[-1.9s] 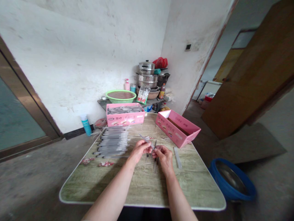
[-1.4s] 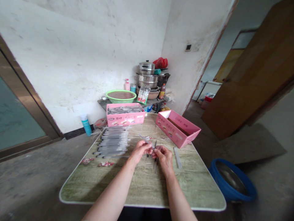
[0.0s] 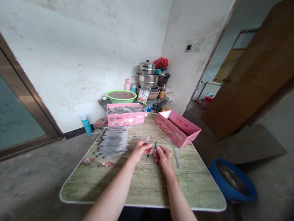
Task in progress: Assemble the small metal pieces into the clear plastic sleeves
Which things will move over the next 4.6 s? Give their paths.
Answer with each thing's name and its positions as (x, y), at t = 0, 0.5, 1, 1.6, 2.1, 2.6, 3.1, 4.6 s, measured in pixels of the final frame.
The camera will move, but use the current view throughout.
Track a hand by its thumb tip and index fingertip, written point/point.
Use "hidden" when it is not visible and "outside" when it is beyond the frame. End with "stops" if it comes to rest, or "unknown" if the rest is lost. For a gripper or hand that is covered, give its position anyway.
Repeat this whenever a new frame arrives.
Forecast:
clear plastic pen barrel: (148, 146) (147, 146) (146, 142) (145, 141) (145, 141) (147, 143) (147, 145) (114, 130)
left hand: (152, 145)/(151, 145) (153, 145)/(152, 146) (153, 146)/(151, 146) (152, 147)/(150, 145) (152, 148)/(150, 145) (152, 145)/(151, 145) (152, 144)/(151, 145) (116, 132)/(114, 130)

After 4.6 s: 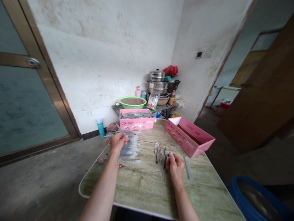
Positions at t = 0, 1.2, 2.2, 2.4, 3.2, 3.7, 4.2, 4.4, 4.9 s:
clear plastic pen barrel: hidden (172, 150) (155, 152) (155, 152) (158, 151) (136, 128) (129, 137) hidden hidden
left hand: (127, 136)/(126, 134) (163, 156)/(165, 151) (150, 141)/(149, 141) (152, 142)/(151, 142) (156, 145)/(155, 145) (140, 133)/(139, 128) (132, 141)/(138, 139) (132, 141)/(138, 138) (153, 146)/(155, 143)
right hand: (171, 153)/(169, 162) (169, 154)/(167, 161) (159, 159)/(160, 167) (159, 159)/(160, 167) (162, 155)/(159, 163) (166, 154)/(166, 164) (166, 155)/(165, 163) (172, 154)/(168, 159) (175, 154)/(170, 157)

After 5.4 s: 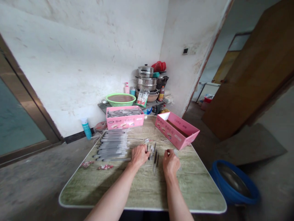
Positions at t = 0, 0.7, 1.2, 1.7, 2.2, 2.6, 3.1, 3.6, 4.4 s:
clear plastic pen barrel: hidden (147, 148) (148, 148) (145, 148) (144, 146) (143, 145) (136, 141) (136, 142) (148, 148)
thin pen refill: (157, 161) (157, 161) (157, 161) (156, 160) (151, 157) (148, 147) hidden hidden hidden
left hand: (149, 152)/(147, 152) (148, 147)/(148, 150) (148, 143)/(149, 145) (144, 140)/(145, 143) (143, 140)/(144, 143) (144, 141)/(143, 143) (136, 140)/(135, 139) (137, 140)/(136, 139) (145, 141)/(144, 141)
right hand: (167, 151)/(167, 152) (171, 154)/(172, 157) (162, 157)/(162, 159) (159, 160)/(158, 162) (155, 162)/(154, 164) (153, 146)/(154, 152) (151, 155)/(149, 157) (150, 159)/(149, 161) (155, 152)/(155, 151)

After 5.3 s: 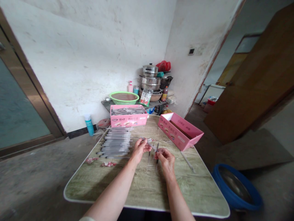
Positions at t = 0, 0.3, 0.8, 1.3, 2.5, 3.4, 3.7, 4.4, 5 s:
clear plastic pen barrel: (151, 147) (151, 147) (151, 147) (152, 147) (152, 147) (152, 147) (159, 142) stops
left hand: (148, 140)/(147, 140) (148, 141)/(148, 141) (148, 141)/(148, 141) (148, 141)/(147, 140) (148, 141)/(148, 141) (149, 141)/(149, 141) (147, 140)/(148, 139) (148, 145)/(153, 140) (146, 146)/(150, 141)
right hand: (158, 152)/(157, 152) (158, 152)/(158, 152) (158, 151)/(158, 153) (158, 151)/(157, 153) (160, 149)/(157, 157) (159, 150)/(156, 158) (163, 150)/(161, 157) stops

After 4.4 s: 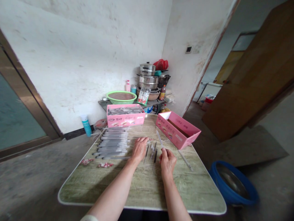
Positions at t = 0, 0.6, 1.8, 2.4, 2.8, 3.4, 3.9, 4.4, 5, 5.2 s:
clear plastic pen barrel: (160, 139) (158, 140) (158, 140) (158, 140) (147, 144) stops
left hand: (146, 144)/(151, 139) (144, 145)/(148, 140) (144, 143)/(147, 144) (140, 135)/(139, 133) (138, 134)/(137, 133) (141, 135)/(140, 134) (141, 135)/(140, 134) (141, 136)/(141, 135) (142, 137)/(142, 135) (141, 137)/(140, 133)
right hand: (164, 149)/(161, 155) (163, 149)/(160, 156) (162, 149)/(159, 155) (162, 149)/(160, 156) (155, 151)/(155, 158) (154, 151)/(154, 158) (154, 152)/(153, 153) (153, 153)/(151, 153) (152, 152)/(152, 160) (154, 152)/(152, 159)

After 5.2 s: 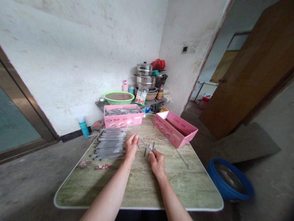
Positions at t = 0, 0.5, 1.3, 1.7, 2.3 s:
clear plastic pen barrel: (145, 144) (159, 147) (153, 145) (146, 143) (143, 141)
left hand: (139, 137)/(138, 133) (142, 144)/(142, 139) (147, 145)/(149, 141) (146, 141)/(147, 141) (144, 140)/(145, 136)
right hand: (152, 151)/(151, 159) (163, 153)/(162, 157) (156, 152)/(156, 156) (149, 153)/(148, 156) (153, 151)/(152, 155)

